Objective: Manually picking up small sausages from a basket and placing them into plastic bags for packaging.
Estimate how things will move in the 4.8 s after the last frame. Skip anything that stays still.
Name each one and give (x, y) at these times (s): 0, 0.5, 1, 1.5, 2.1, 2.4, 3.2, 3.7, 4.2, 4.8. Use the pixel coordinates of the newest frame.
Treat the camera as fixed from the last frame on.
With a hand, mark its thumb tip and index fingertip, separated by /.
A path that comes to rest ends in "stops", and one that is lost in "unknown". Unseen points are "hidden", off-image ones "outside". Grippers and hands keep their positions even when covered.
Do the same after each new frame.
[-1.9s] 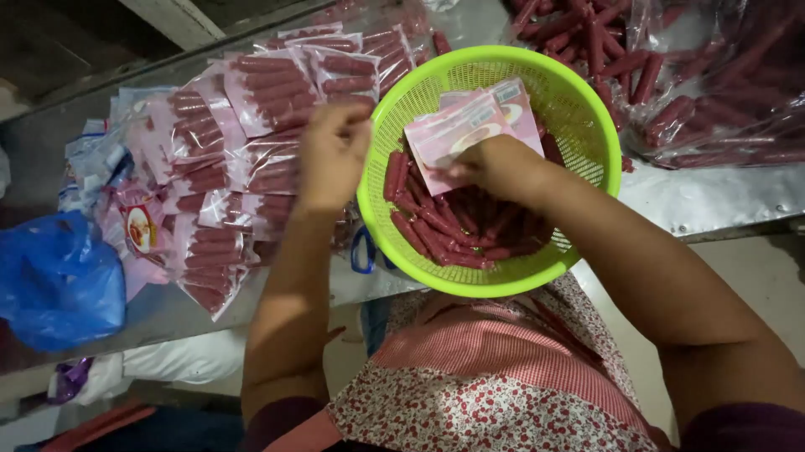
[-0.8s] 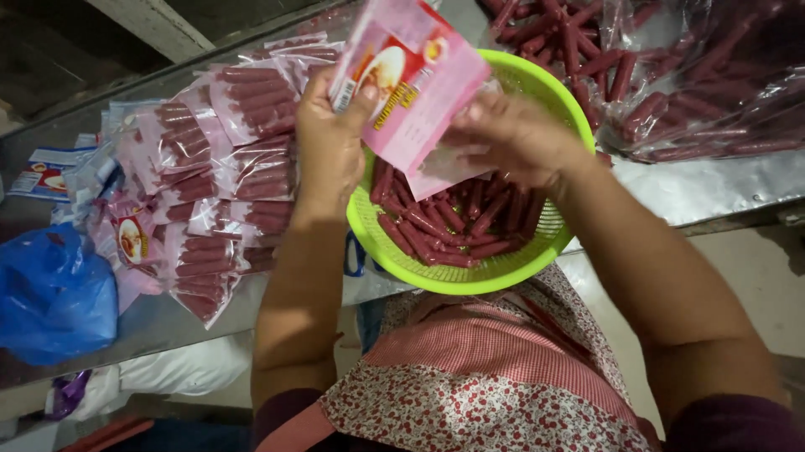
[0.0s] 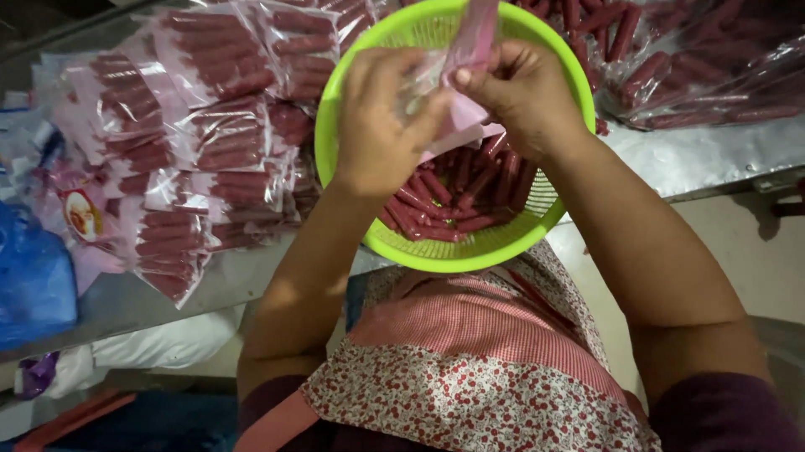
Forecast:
pink printed plastic bag: (463, 60) (551, 86) (543, 84) (532, 88) (475, 95) (454, 127) (455, 140) (443, 138) (433, 94) (440, 103)
bunch of small red sausages: hidden hidden hidden hidden (407, 155) (415, 168) (434, 148) (445, 160) (441, 125) (438, 124)
left hand: (442, 93)/(420, 55) (517, 164)/(496, 119) (505, 183)/(516, 137) (466, 180)/(479, 185) (401, 170)/(434, 111) (399, 186)/(455, 131) (447, 179)/(441, 123) (441, 152)/(450, 150) (422, 145)/(421, 71) (459, 173)/(419, 70)
right hand: (456, 79)/(468, 71) (577, 26)/(573, 40) (574, 57)/(578, 35) (563, 59)/(562, 32) (486, 95)/(465, 73) (464, 102)/(454, 82) (450, 115)/(439, 105) (443, 123)/(424, 105) (467, 76)/(455, 102) (460, 82)/(452, 85)

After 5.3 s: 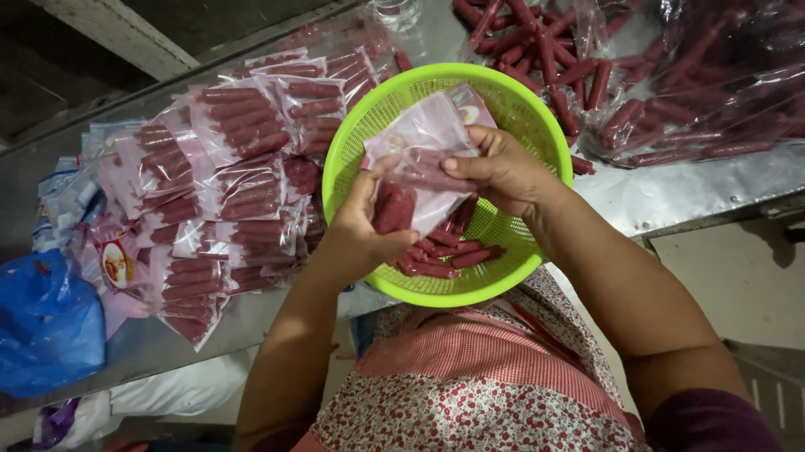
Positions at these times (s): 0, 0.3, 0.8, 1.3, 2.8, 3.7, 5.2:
pink printed plastic bag: (421, 161) (424, 173) (431, 163) (435, 175) (442, 180) (451, 168) (443, 173)
bunch of small red sausages: (409, 198) (404, 198) (402, 204) (410, 198) (435, 193) (449, 178) (439, 185)
left hand: (425, 251)/(399, 162) (398, 250)/(374, 158) (392, 263)/(387, 158) (406, 222)/(388, 172) (376, 189)/(381, 163) (421, 187)/(416, 179) (426, 167)/(402, 132)
right hand: (439, 162)/(438, 142) (443, 169)/(445, 152) (457, 141)/(428, 170) (469, 148)/(405, 176) (500, 127)/(420, 150) (482, 141)/(435, 135) (459, 155)/(445, 148)

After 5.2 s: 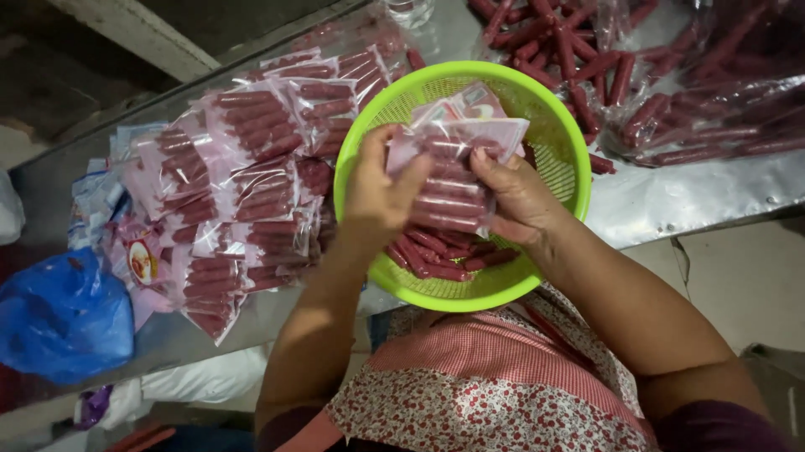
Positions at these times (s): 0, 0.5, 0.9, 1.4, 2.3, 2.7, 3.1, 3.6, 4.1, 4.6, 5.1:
pink printed plastic bag: (453, 173) (290, 129) (258, 104) (255, 125) stops
pink printed plastic bag: hidden (422, 144) (422, 144) (422, 144) (433, 153) (428, 151) (425, 133) (454, 131) (498, 128) (501, 151) (519, 158)
bunch of small red sausages: (449, 186) (296, 137) (265, 109) (260, 125) stops
left hand: (434, 168)/(411, 132) (251, 116)/(264, 117) (224, 74)/(232, 72) (297, 97)/(306, 107) (432, 176)/(424, 177) (408, 148)/(395, 140) (392, 162)/(386, 147) (416, 160)/(392, 127) (462, 173)/(463, 150) (462, 156)/(457, 158) (481, 217)/(489, 188)
right hand: (469, 155)/(456, 147) (476, 134)/(459, 107) (461, 140)/(449, 114) (512, 180)/(501, 155) (521, 204)/(512, 164) (419, 189)/(373, 218) (457, 154)/(459, 158) (478, 145)/(479, 128) (489, 150)/(491, 141) (529, 112)/(532, 140) (542, 132)/(549, 125)

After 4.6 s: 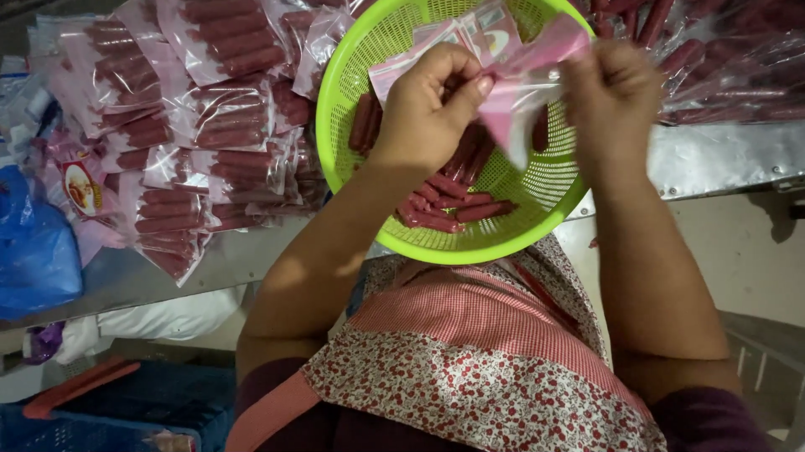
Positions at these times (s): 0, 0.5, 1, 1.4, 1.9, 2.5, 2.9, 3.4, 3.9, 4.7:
pink printed plastic bag: (528, 88) (541, 101) (532, 101) (548, 96) (549, 92) (563, 49) (473, 122) (460, 135) (466, 133) (443, 140)
bunch of small red sausages: hidden hidden hidden (490, 176) (502, 200) (428, 143) (423, 164) (431, 151) (445, 134) (441, 158)
left hand: (485, 89)/(480, 90) (484, 167)/(495, 135) (484, 170)/(498, 118) (482, 200)/(476, 208) (487, 231)/(517, 180) (433, 154)/(461, 99) (420, 165)/(455, 101) (445, 155)/(458, 121) (450, 155)/(459, 130) (466, 169)/(471, 146)
right hand: (568, 41)/(563, 79) (575, 70)/(586, 61) (578, 69)/(585, 56) (602, 63)/(627, 48) (599, 68)/(610, 54) (606, 28)/outside (476, 104)/(456, 88) (466, 111)/(456, 96) (465, 102)/(454, 95) (448, 129)/(429, 89)

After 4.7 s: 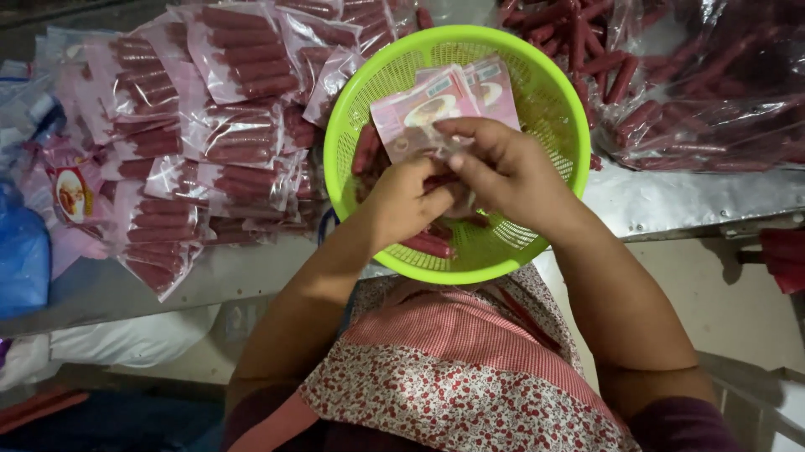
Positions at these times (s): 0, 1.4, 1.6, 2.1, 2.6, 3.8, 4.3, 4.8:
pink printed plastic bag: (447, 169) (455, 147) (453, 160) (465, 151) (479, 142) (513, 123) (503, 127) (473, 149)
bunch of small red sausages: (443, 186) (447, 166) (447, 171) (458, 170) (477, 166) (517, 128) (502, 144) (476, 157)
left hand: (466, 196)/(469, 177) (418, 190)/(409, 159) (427, 192)/(417, 164) (459, 190)/(441, 139) (451, 185)/(470, 142) (464, 149)/(474, 150) (467, 126)/(426, 74) (450, 117)/(447, 132)
right hand: (454, 159)/(437, 124) (482, 126)/(465, 132) (476, 136)/(465, 143) (478, 181)/(450, 148) (480, 188)/(466, 151) (562, 98)/(493, 95) (543, 105)/(503, 102) (584, 98)/(517, 92)

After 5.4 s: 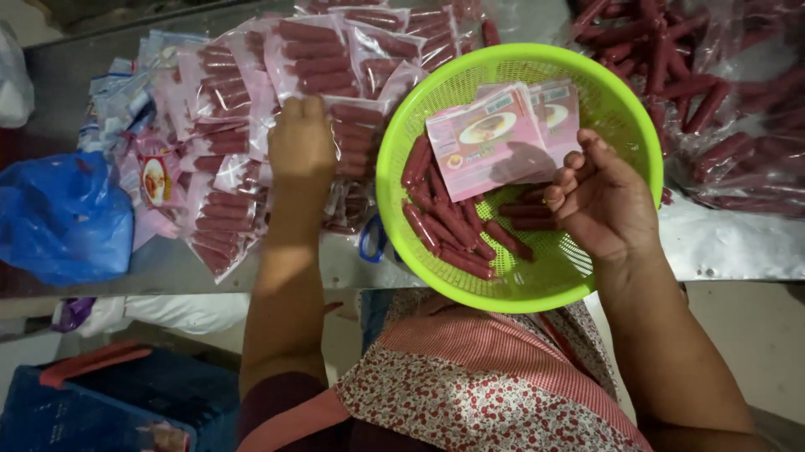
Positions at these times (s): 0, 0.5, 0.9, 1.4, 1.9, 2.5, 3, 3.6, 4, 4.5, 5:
pink printed plastic bag: (340, 138) (350, 141) (352, 154) stops
pink printed plastic bag: (488, 138) (488, 138) (490, 133) (500, 136) (516, 136) (539, 143) (565, 155) (595, 165) (600, 191) (597, 183) (684, 163)
bunch of small red sausages: (350, 141) (360, 142) (354, 156) stops
left hand: (325, 116)/(318, 110) (352, 135)/(341, 125) (492, 189)/(490, 154) (488, 180)/(479, 176) (479, 124)/(474, 96) (460, 149)/(458, 137) (511, 193)/(503, 189) (516, 180)/(520, 164) (533, 199)/(540, 183) (565, 173)/(564, 180) (524, 236)/(549, 211)
right hand: (589, 141)/(585, 136) (592, 148)/(583, 137) (597, 146)/(590, 134) (592, 148)/(585, 137) (488, 210)/(469, 215) (556, 148)/(542, 156) (577, 149)/(578, 145) (584, 163)/(580, 139) (586, 165)/(589, 152) (601, 156)/(592, 169) (708, 135)/(727, 131)

